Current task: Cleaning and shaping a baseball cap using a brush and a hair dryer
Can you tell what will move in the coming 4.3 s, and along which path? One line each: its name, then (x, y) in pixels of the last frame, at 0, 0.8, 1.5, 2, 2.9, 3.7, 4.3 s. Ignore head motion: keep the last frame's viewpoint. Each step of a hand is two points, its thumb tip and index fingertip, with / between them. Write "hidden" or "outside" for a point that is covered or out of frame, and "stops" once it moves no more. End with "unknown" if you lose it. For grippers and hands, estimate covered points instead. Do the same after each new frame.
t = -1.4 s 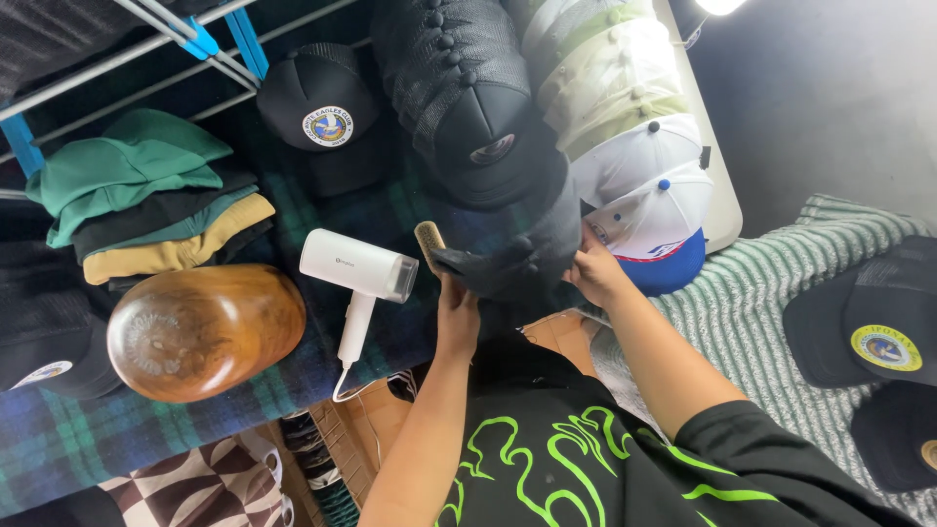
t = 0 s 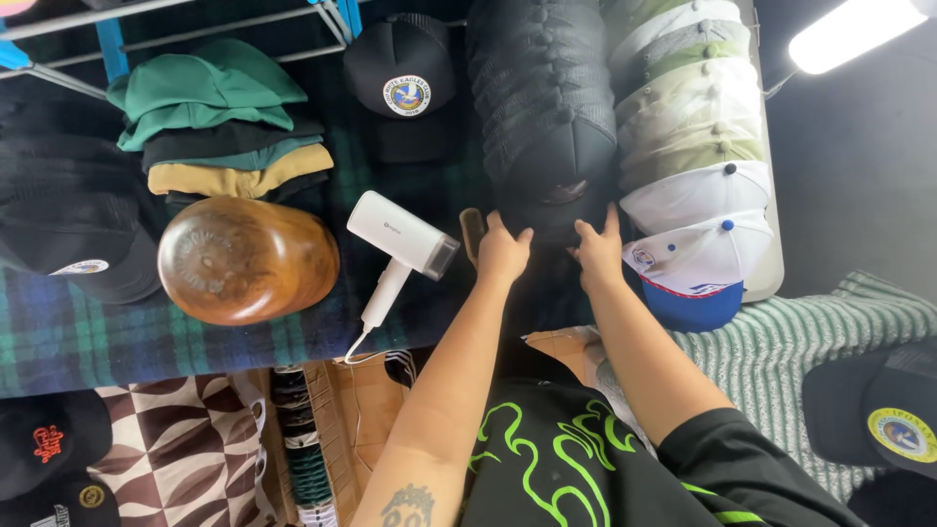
white cap with blue brim: (700, 269) (698, 264) (692, 232) (691, 243) stops
black cap with round eagle patch: (80, 246) (80, 246) (80, 246) (80, 246) (80, 246) (46, 253) (250, 304)
left hand: (526, 230)/(499, 218) (534, 242)/(500, 227) (538, 259)/(504, 231) (546, 306)/(538, 277) (79, 325)/(67, 313) (5, 289)/(17, 287) (168, 408)/(167, 385)
right hand: (576, 216)/(612, 198) (668, 295)/(760, 289) (649, 277)/(741, 266) (604, 305)/(607, 276) (152, 263)/(132, 254) (137, 248)/(127, 240) (280, 273)/(272, 231)

